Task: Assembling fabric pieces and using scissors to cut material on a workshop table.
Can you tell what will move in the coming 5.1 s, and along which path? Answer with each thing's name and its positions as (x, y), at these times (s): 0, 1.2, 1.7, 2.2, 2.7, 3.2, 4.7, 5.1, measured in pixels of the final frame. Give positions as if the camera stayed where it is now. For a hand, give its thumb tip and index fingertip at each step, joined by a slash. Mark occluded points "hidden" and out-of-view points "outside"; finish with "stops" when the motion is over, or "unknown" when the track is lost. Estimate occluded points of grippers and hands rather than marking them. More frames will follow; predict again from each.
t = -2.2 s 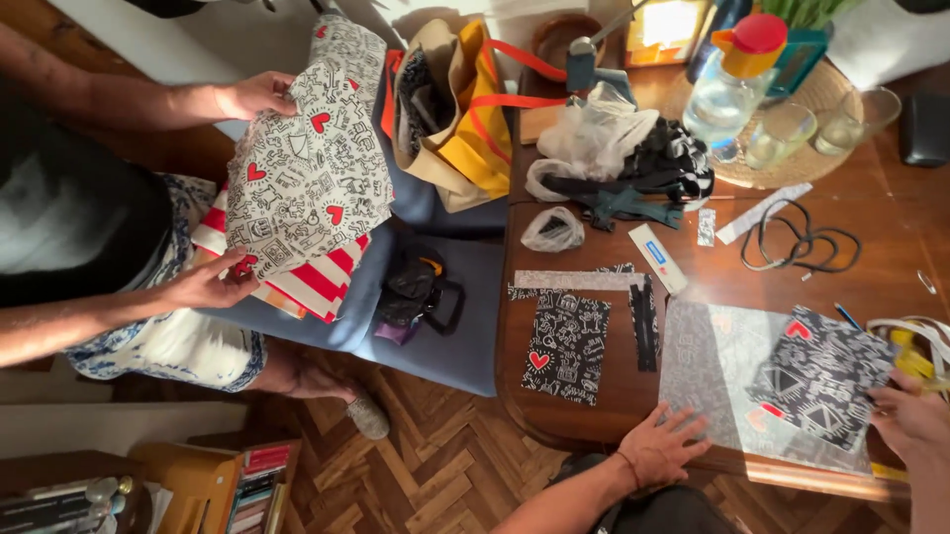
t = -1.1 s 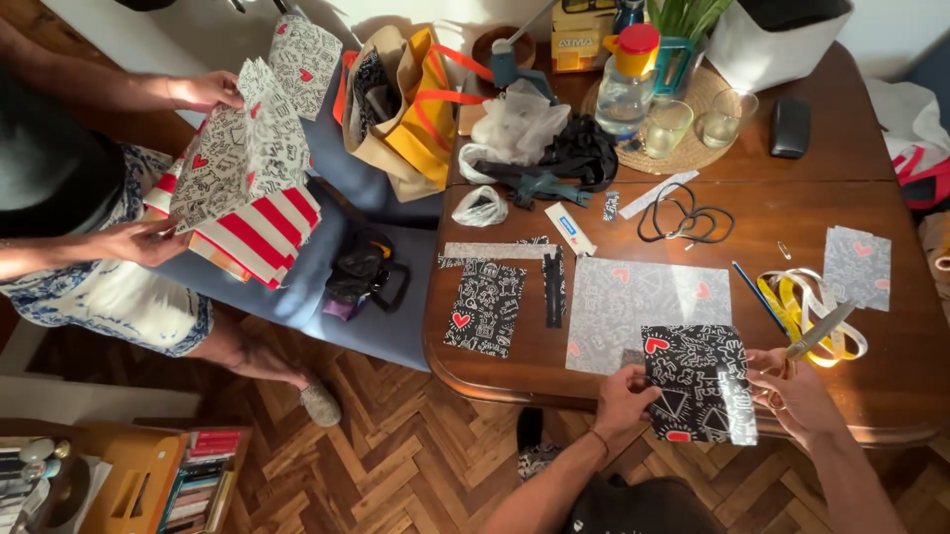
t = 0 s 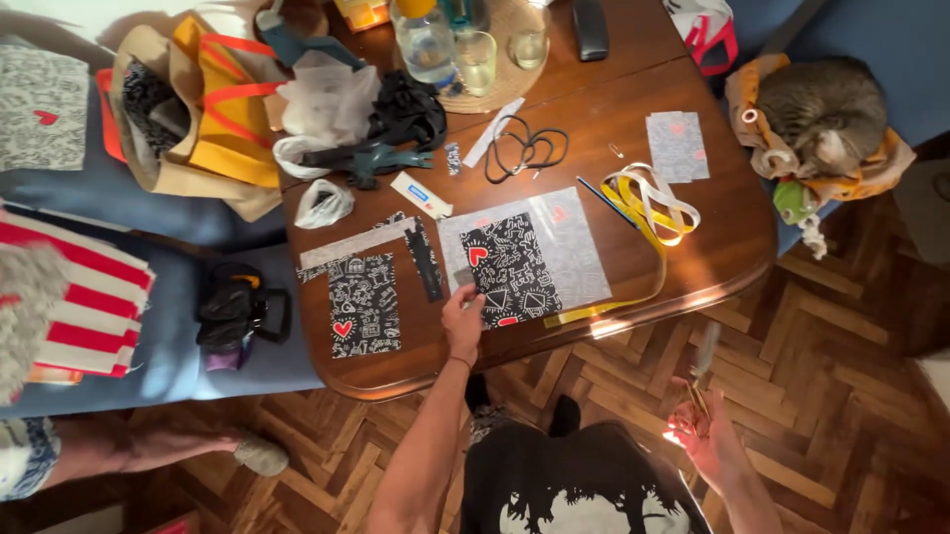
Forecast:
black patterned fabric panel with pyramids and two hearts: (508, 270) (539, 263) (546, 260) (544, 257) (484, 275) stops
gold-handled scissors: (698, 389) (602, 269) (587, 256) stops
black patterned fabric piece with a partial heart: (677, 147) (677, 147) (677, 147) (662, 123) (643, 126) (485, 266) (490, 269) (491, 273)
left hand: (481, 296)/(477, 284) (518, 286)/(500, 259) (539, 299)/(530, 279) (542, 290)/(527, 277) (519, 284)/(512, 269) (453, 300)/(458, 287) (466, 302)/(453, 292) (467, 305)/(453, 292)
right hand: (717, 392)/(684, 401) (613, 295)/(616, 273) (680, 181)/(688, 177) (680, 135)/(683, 140) (642, 122)/(648, 126) (513, 303)/(493, 285) (524, 278)/(534, 285) (522, 295)/(536, 285)

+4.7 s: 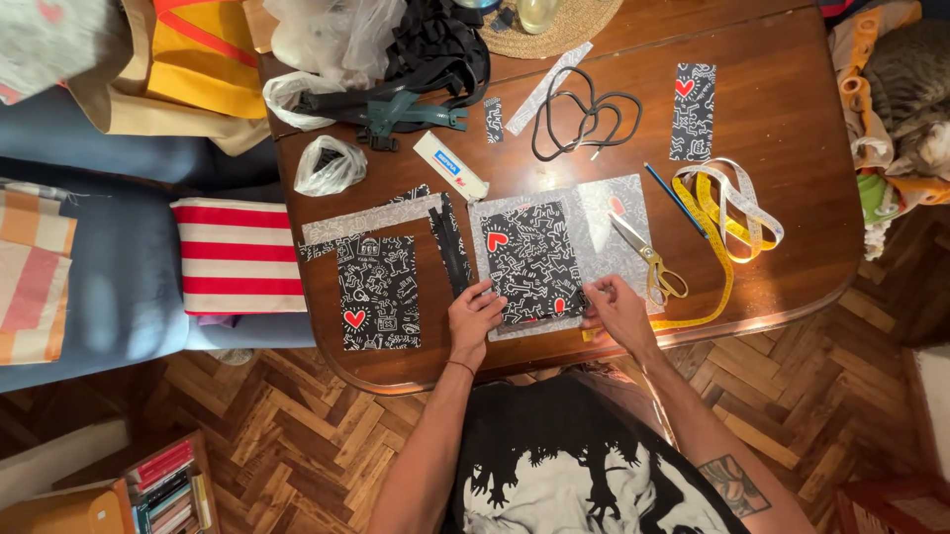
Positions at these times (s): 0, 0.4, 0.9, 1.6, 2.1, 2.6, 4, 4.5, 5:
black patterned fabric piece with a partial heart: (540, 267) (540, 270) (540, 270) (700, 205) (715, 88) (706, 56) stops
long grey fabric strip: (371, 220) (371, 220) (371, 220) (371, 220) (371, 220) (371, 220) (382, 217) (340, 236) (363, 228)
left hand: (506, 298)/(490, 280) (508, 302)/(490, 282) (506, 303)/(491, 283) (507, 301)/(491, 284) (509, 309)/(492, 289) (485, 312)/(479, 291) (327, 259)/(338, 247) (472, 186)/(483, 158) (499, 147)/(510, 118)
right hand: (582, 287)/(589, 290) (574, 302)/(589, 287) (574, 302)/(583, 294) (708, 248)/(713, 249) (721, 139)/(723, 135) (675, 114)/(691, 112) (650, 325)/(652, 325) (684, 402)/(681, 398) (707, 440)/(704, 436)

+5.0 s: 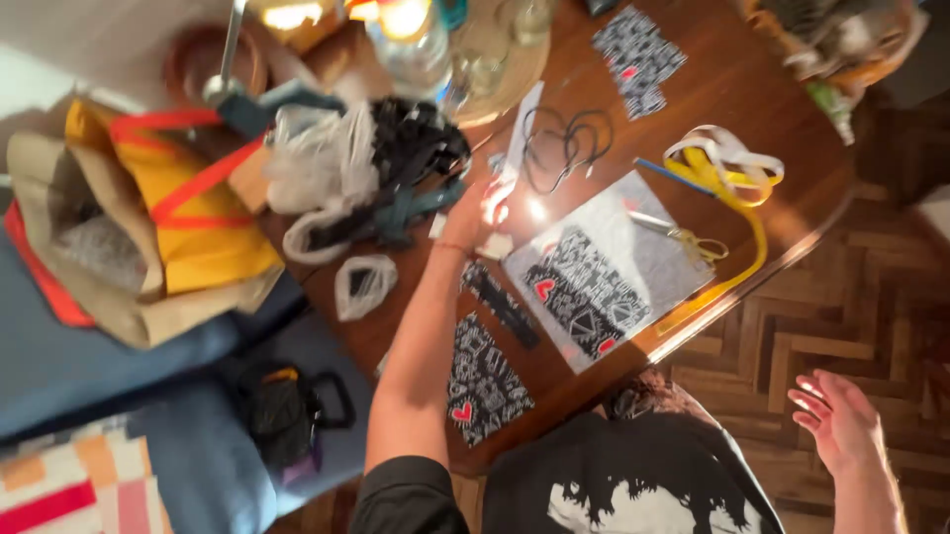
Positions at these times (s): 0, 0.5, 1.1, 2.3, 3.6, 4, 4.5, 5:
long grey fabric strip: (416, 329) (430, 313) (425, 326) (443, 388) (444, 390) stops
black zipper: (503, 307) (503, 307) (492, 305) (470, 385) (472, 393) stops
short black patterned fabric strip: (506, 299) (506, 299) (498, 296) (560, 317) stops
long black patterned fabric strip: (431, 329) (431, 329) (424, 343) (432, 406) hidden hidden hidden hidden
left hand: (504, 203)/(503, 175) (416, 371)/(392, 344) (408, 384)/(391, 370) (477, 437)/(470, 429) (480, 430)/(450, 398) stops
right hand: (820, 373)/(814, 371) (693, 311)/(695, 307) (507, 339)/(512, 308) (474, 428)/(485, 386) (507, 413)/(481, 383) stops

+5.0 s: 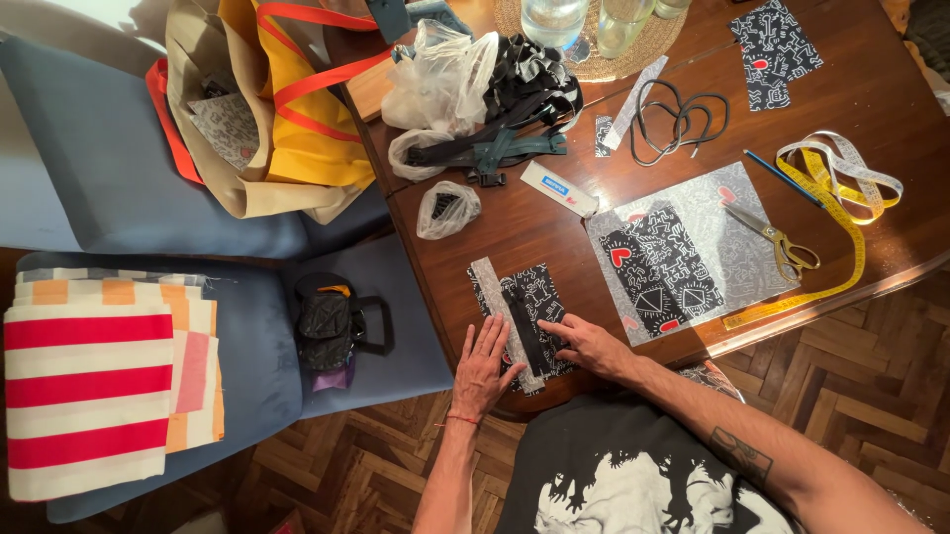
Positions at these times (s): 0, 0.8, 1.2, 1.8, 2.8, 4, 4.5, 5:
short black patterned fabric strip: (632, 274) (633, 260) (645, 262) (661, 265) (666, 256) (655, 251) hidden hidden
left hand: (531, 362)/(510, 321) (539, 327)/(509, 294) (640, 277)/(624, 245) (630, 272)/(621, 240) (629, 241)/(630, 228) (605, 223)/(605, 218) (602, 238)/(601, 235) (600, 240)/(594, 238)
right hand: (556, 356)/(535, 322) (614, 306)/(622, 251) (712, 298)/(731, 247) (698, 308)/(712, 272) (708, 286)/(732, 257) (707, 280)/(711, 274) (689, 302)/(700, 301) (688, 300)/(702, 300)

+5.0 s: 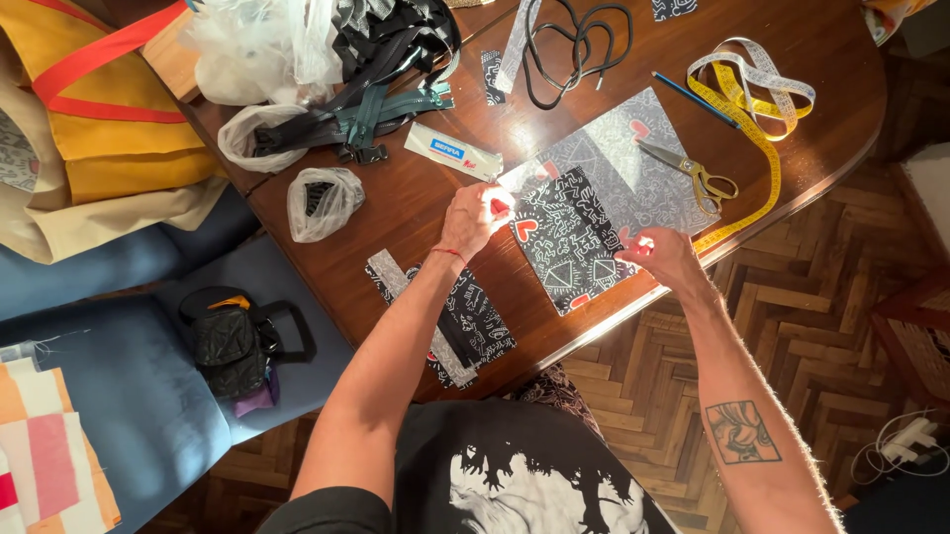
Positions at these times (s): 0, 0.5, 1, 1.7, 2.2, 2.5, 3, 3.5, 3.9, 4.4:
black patterned fabric panel with pyramids and two hearts: (573, 240) (573, 240) (597, 216) (580, 256) (580, 244) (577, 243) (587, 230) (581, 236) stops
black patterned fabric panel with one heart: (469, 322) (469, 322) (469, 322) (469, 322) (469, 322) (469, 322) (469, 322) (444, 317) (466, 283) (471, 284)
long grey fabric strip: (430, 328) (430, 328) (430, 328) (430, 328) (430, 328) (430, 328) (430, 328) (412, 323) (369, 328) (363, 327)
black zipper: (454, 334) (454, 334) (454, 334) (454, 334) (454, 334) (454, 334) (454, 334) (423, 340) (381, 354) (377, 359)
long black patterned fabric strip: (417, 328) (417, 328) (417, 328) (417, 328) (417, 328) (417, 328) (417, 328) (406, 322) (367, 325) (358, 318)
left hand: (513, 211)/(507, 209) (513, 212)/(507, 210) (534, 241)/(531, 248) (601, 331)/(600, 329) (578, 381)/(579, 371) (565, 379)/(568, 372) (426, 349)/(406, 313) (465, 373)/(477, 333) (421, 373)/(433, 334) (448, 292)/(444, 260)
right hand: (616, 257)/(630, 253) (616, 258)/(631, 255) (677, 177)/(685, 172) (604, 281)/(611, 271) (624, 242)/(621, 227) (620, 238)/(618, 224) (630, 230)/(631, 215) (523, 339)/(477, 323) (520, 300)/(502, 274) (519, 328)/(518, 320)

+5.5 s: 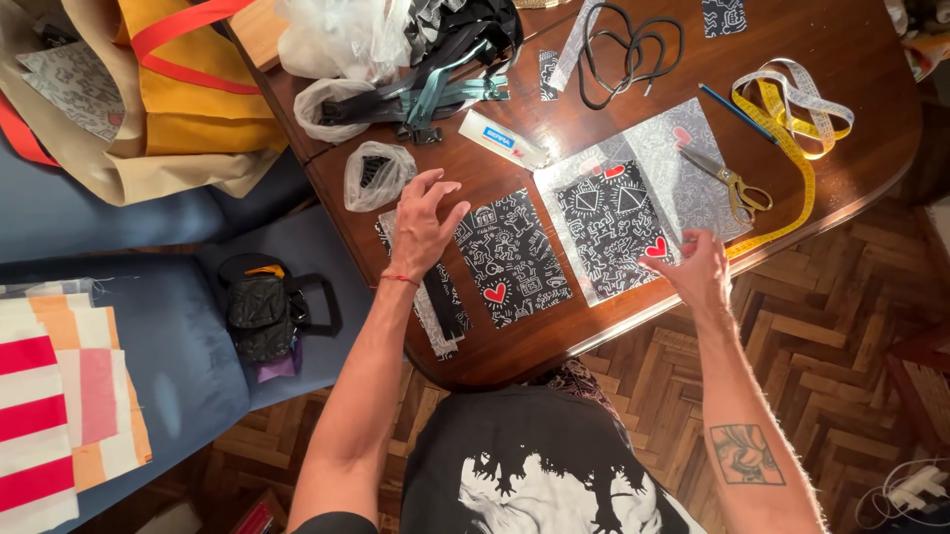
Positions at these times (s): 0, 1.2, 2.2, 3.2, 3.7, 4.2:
left hand: (467, 204)/(458, 187) (557, 260)/(578, 231) (555, 259)/(574, 232) stops
right hand: (640, 261)/(683, 235) (658, 258)/(662, 258) stops

